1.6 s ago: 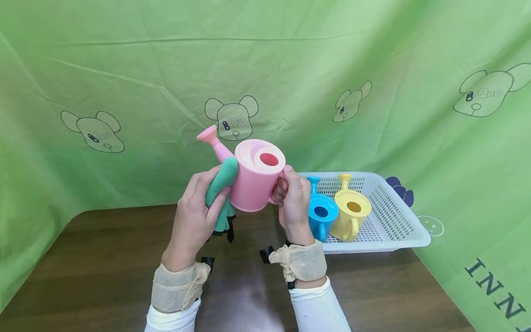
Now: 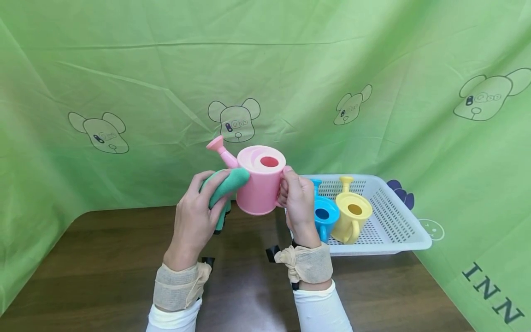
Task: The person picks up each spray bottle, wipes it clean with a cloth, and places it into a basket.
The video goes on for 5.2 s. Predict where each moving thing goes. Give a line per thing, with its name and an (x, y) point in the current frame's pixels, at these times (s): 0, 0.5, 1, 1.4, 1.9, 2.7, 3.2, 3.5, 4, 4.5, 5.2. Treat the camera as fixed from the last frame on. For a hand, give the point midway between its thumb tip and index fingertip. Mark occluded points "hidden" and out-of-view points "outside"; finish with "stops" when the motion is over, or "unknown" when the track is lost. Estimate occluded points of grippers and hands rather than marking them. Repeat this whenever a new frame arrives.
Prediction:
pink toy watering can: (260, 179) (266, 173) (277, 167) (280, 164) (271, 164) (259, 169) (262, 168) (266, 165) (272, 159) (278, 162) (270, 173)
green cloth with black trim: (224, 191) (232, 194) (240, 198) (244, 201) (249, 202) (240, 195) (241, 195) (249, 198) (256, 202) (251, 198) (231, 195)
left hand: (235, 184) (246, 190) (253, 196) (256, 200) (259, 202) (249, 188) (252, 188) (259, 192) (265, 198) (260, 191) (237, 180)
right hand: (292, 184) (297, 181) (308, 180) (308, 180) (294, 180) (281, 177) (281, 178) (285, 177) (293, 176) (311, 176) (315, 180)

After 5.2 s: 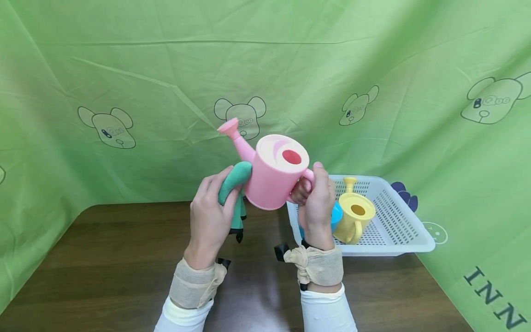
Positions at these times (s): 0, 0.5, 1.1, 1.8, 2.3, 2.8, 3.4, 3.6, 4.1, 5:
pink toy watering can: (275, 172) (265, 177) (265, 180) (281, 183) (283, 187) (275, 192) (280, 187) (284, 182) (297, 167) (275, 178)
green cloth with black trim: (235, 192) (223, 187) (212, 183) (204, 179) (209, 183) (223, 196) (234, 200) (233, 199) (242, 199) (235, 190)
left hand: (241, 177) (227, 173) (210, 168) (202, 164) (210, 167) (222, 171) (245, 182) (245, 181) (256, 189) (241, 178)
right hand: (319, 179) (309, 181) (308, 184) (324, 185) (327, 188) (324, 188) (333, 181) (338, 178) (346, 180) (307, 186)

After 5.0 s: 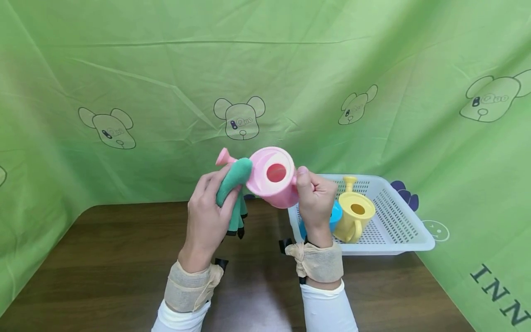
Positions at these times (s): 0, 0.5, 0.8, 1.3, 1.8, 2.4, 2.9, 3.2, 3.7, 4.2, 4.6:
pink toy watering can: (275, 177) (262, 198) (263, 199) (269, 191) (278, 184) (273, 187) (262, 198) (264, 199) (270, 195) (276, 186) (278, 177)
green cloth with black trim: (235, 189) (230, 190) (231, 193) (231, 195) (238, 198) (240, 197) (234, 192) (239, 192) (246, 194) (249, 195) (247, 192)
left hand: (240, 177) (236, 179) (239, 182) (241, 185) (250, 192) (250, 192) (242, 185) (248, 189) (256, 195) (259, 195) (258, 190)
right hand: (306, 184) (288, 197) (289, 197) (294, 188) (304, 182) (297, 187) (286, 195) (286, 194) (292, 189) (301, 183) (309, 179)

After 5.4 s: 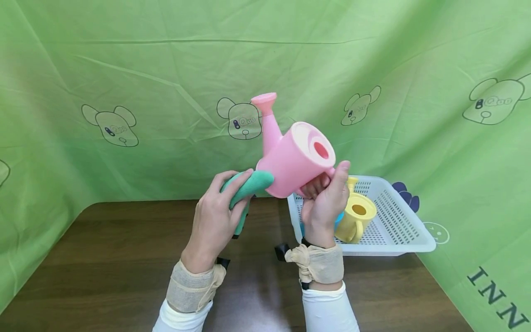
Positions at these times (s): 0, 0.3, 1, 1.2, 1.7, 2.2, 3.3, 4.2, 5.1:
pink toy watering can: (295, 160) (300, 159) (289, 166) (293, 163) (310, 157) (300, 165) (279, 198) (252, 228) (271, 198)
green cloth with black trim: (245, 192) (244, 193) (251, 221) (252, 219) (256, 205) (244, 198) (235, 215) (238, 190) (224, 217)
left hand: (257, 184) (251, 179) (261, 191) (266, 198) (269, 199) (252, 180) (247, 186) (250, 195) (234, 189)
right hand: (342, 178) (348, 178) (340, 180) (342, 181) (354, 182) (343, 177) (323, 181) (287, 204) (313, 184)

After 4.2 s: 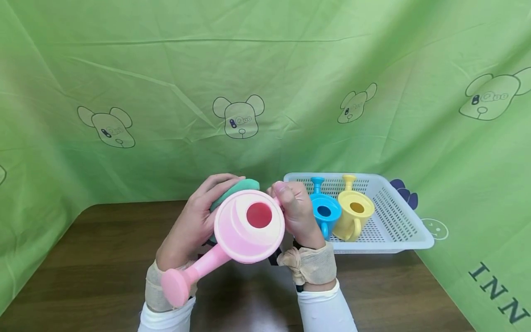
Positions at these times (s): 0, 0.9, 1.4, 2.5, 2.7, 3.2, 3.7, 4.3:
pink toy watering can: (248, 227) (268, 197) (275, 190) (283, 180) (288, 170) (288, 171) (289, 171) hidden
green cloth with black trim: (234, 189) (220, 216) (223, 213) (231, 211) (239, 212) (241, 207) (223, 200) hidden
left hand: (246, 194) (230, 189) (229, 187) (241, 189) (252, 194) (249, 187) (226, 176) unknown
right hand: (283, 203) (309, 182) (318, 180) (331, 171) stops

